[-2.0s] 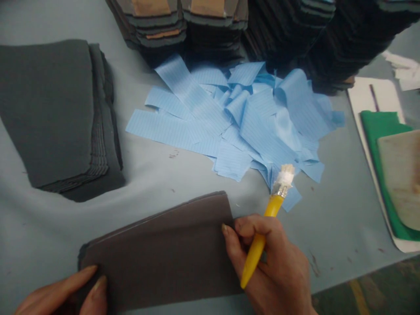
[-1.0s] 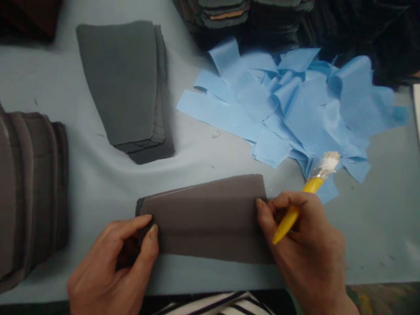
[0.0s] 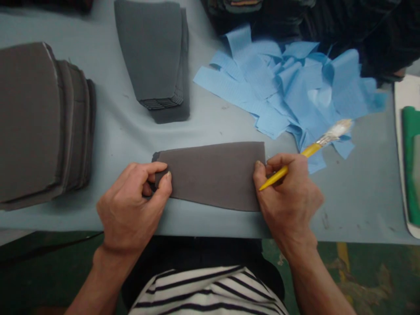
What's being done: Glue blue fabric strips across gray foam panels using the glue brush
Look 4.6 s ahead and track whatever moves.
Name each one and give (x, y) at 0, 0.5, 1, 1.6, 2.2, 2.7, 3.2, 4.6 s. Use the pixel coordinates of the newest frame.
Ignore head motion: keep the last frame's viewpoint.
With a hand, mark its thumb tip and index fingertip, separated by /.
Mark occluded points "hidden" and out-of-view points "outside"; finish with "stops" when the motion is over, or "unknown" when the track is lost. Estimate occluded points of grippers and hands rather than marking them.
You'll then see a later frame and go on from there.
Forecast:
yellow-handled glue brush: (308, 153) (309, 155) (279, 154) (276, 155) (276, 152) (241, 155) (260, 157) (247, 155)
left hand: (163, 173)/(164, 168) (159, 176)/(163, 171) (158, 177)/(163, 173) (198, 182)/(205, 162) (231, 178)/(220, 147) (218, 176)/(219, 148) (222, 176)/(218, 147) (218, 178)/(206, 147)
right hand: (260, 164)/(267, 166) (258, 163)/(269, 166) (235, 172)/(248, 168) (234, 173)/(244, 169) (240, 171)/(245, 169) (217, 170)/(215, 161) (236, 170)/(235, 161) (226, 170)/(222, 163)

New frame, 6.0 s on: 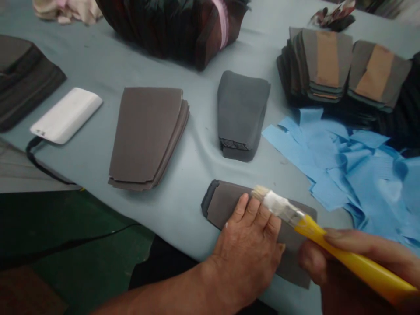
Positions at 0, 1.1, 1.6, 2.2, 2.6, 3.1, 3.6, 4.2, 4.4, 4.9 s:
yellow-handled glue brush: hidden (281, 169) (316, 217) (321, 217) (322, 216) (336, 227) (354, 260) (276, 227) (275, 227) (277, 218)
left hand: (288, 244)/(277, 208) (283, 232)/(283, 207) (278, 235)/(280, 202) (259, 207)/(253, 173) (257, 209)/(253, 174) (282, 247)/(289, 211) (296, 264)/(289, 218) (293, 251)/(297, 215) (290, 248)/(295, 217) (290, 249)/(300, 220)

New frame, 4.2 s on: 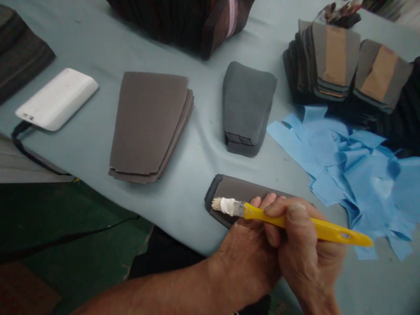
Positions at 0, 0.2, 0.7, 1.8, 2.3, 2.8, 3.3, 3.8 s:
yellow-handled glue brush: (285, 220) (282, 220) (285, 211) (283, 219) (362, 251) outside (416, 282) outside
left hand: (293, 243)/(299, 210) (290, 241)/(296, 211) (291, 241)/(301, 215) (292, 245)/(299, 212) (281, 233)/(294, 211) (297, 245)/(292, 208) (287, 241)/(292, 207) (287, 242)/(292, 207)
right hand: (289, 201)/(263, 220) (276, 204)/(258, 215) (279, 200)/(262, 205) (274, 200)/(257, 220) unknown

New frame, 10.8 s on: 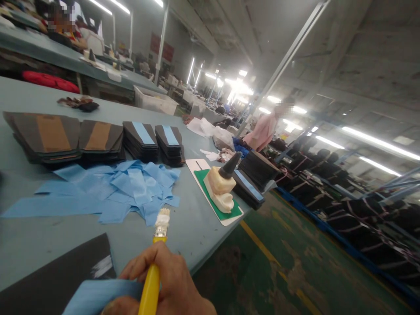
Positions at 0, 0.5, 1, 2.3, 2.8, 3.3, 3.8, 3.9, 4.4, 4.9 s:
yellow-handled glue brush: (154, 271) (146, 284) outside outside outside outside outside outside outside outside
blue fabric strip: (102, 296) (100, 307) outside outside outside outside outside outside outside outside
right hand: outside/(133, 279) (104, 293)/(118, 291) outside outside outside outside outside outside outside outside

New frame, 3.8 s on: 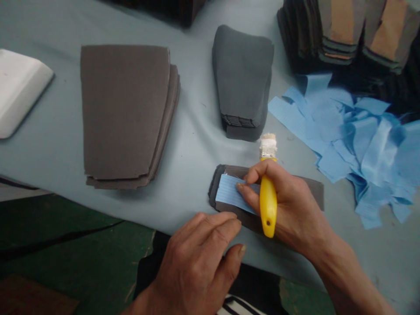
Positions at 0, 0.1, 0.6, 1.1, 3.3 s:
yellow-handled glue brush: (268, 186) (268, 185) (268, 185) (267, 184) (351, 207)
blue fabric strip: (249, 197) (250, 197) (250, 196) (251, 196) (274, 197)
left hand: (236, 240)/(243, 227) (235, 240)/(243, 227) (219, 211)/(230, 203) (222, 194)/(227, 181) (229, 192)/(223, 172)
right hand: (243, 185)/(250, 187) (243, 185)/(250, 187) (242, 186)/(249, 186) (243, 186)/(250, 186) (319, 203)/(332, 206)

